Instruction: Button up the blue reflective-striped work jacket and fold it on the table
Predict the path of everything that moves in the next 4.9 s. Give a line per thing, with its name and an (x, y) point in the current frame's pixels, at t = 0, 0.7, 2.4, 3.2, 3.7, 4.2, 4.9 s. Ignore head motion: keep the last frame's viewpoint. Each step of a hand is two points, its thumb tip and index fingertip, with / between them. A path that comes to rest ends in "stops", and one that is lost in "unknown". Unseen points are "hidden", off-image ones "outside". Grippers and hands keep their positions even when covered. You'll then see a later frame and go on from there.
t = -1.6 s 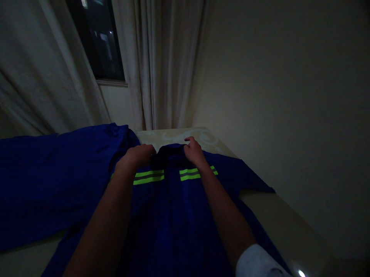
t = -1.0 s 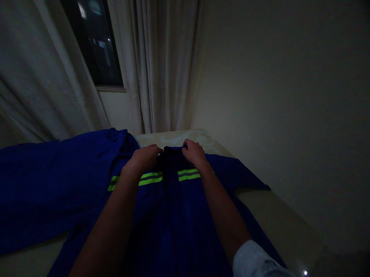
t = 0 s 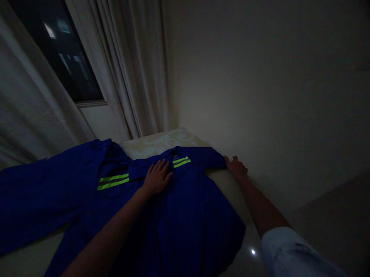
blue work jacket with reflective stripes: (165, 212) (144, 240) hidden (152, 238) (130, 247) outside hidden
left hand: (171, 173)/(169, 163) (84, 250)/(88, 225) unknown
right hand: (226, 156)/(234, 159) (234, 157)/(235, 156) (211, 165)/(215, 160) (181, 161)/(186, 158) (166, 148)/(173, 137) (222, 228)/(222, 211) (216, 138)/(209, 136)

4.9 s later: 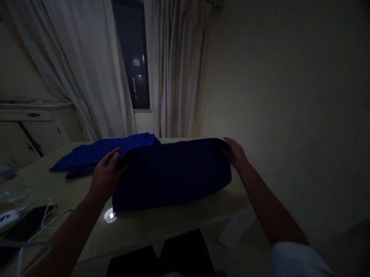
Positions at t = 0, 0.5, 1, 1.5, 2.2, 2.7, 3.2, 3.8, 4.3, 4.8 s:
blue work jacket with reflective stripes: (172, 173) (171, 176) (212, 177) (209, 150) (213, 149) stops
blue striped work jacket with white logo: (98, 152) (98, 152) (98, 152) (98, 152) (117, 150) (162, 161) (169, 184) (170, 162) (166, 181) (176, 194)
left hand: (121, 156)/(122, 150) (135, 185)/(129, 181) (160, 209)/(161, 212) (155, 182)/(157, 181) (149, 153)/(149, 155) (186, 174)/(190, 165) (141, 169)/(136, 170) (153, 158)/(150, 155) (120, 222)/(129, 213) (149, 223)/(158, 204)
right hand: (227, 138)/(223, 138) (185, 196)/(181, 190) (204, 187)/(205, 176) (198, 161)/(199, 157) (185, 172)/(185, 170) unknown

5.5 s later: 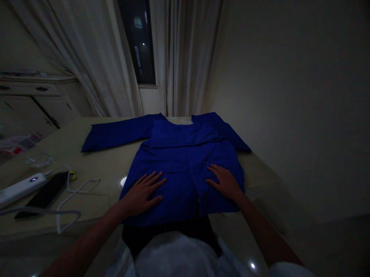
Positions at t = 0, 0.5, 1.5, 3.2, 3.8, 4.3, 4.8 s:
blue striped work jacket with white logo: (184, 169) (184, 169) (186, 169) (184, 174) (187, 177) (190, 168) (188, 168)
left hand: (160, 198)/(166, 179) (160, 198)/(166, 179) (161, 199)/(166, 178) (131, 220)/(147, 205) (180, 155)/(179, 153) (177, 117)/(176, 116) (184, 136)/(185, 134)
right hand: (206, 180)/(207, 168) (206, 180)/(207, 167) (199, 126)/(203, 126) (240, 182)/(243, 176) (222, 144)/(223, 142) (226, 147)/(226, 146) (226, 147)/(226, 147)

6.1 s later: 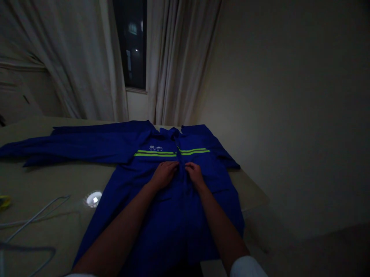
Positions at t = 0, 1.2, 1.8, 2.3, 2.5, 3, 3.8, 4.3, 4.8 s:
left hand: (175, 169)/(180, 164) (176, 166)/(179, 162) (177, 166)/(180, 165) (176, 166)/(179, 166) (174, 166)/(179, 164) (171, 166)/(177, 161) (176, 171)/(181, 170) (177, 176)/(181, 177) (181, 182)/(179, 181)
right hand: (185, 168)/(184, 167) (180, 163)/(179, 165) (179, 164)/(180, 164) (181, 163)/(181, 164) (181, 164)/(181, 165) (180, 164)/(179, 165) (184, 173)/(182, 169) (187, 182)/(186, 178) (184, 184)/(184, 181)

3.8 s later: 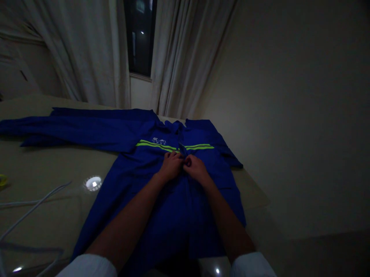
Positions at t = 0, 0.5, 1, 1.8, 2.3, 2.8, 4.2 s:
left hand: (179, 164)/(184, 164) (180, 170)/(184, 171) (183, 176)/(181, 175) (184, 176)/(182, 179) (179, 175)/(182, 178) stops
right hand: (186, 167)/(185, 163) (190, 176)/(189, 172) (187, 178)/(187, 175) (188, 177)/(188, 177) stops

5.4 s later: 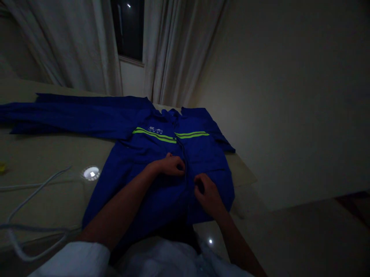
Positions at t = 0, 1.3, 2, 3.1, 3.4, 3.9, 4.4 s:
blue striped work jacket with white logo: (172, 175) (168, 167) stops
left hand: (183, 175)/(182, 175) (166, 151)/(169, 151) (171, 155)/(174, 149) (167, 154)/(170, 151) (168, 155)/(168, 154) stops
right hand: (195, 187)/(192, 184) (173, 153)/(172, 151) (177, 151)/(176, 151) (174, 152)/(174, 152) (172, 154)/(173, 154) stops

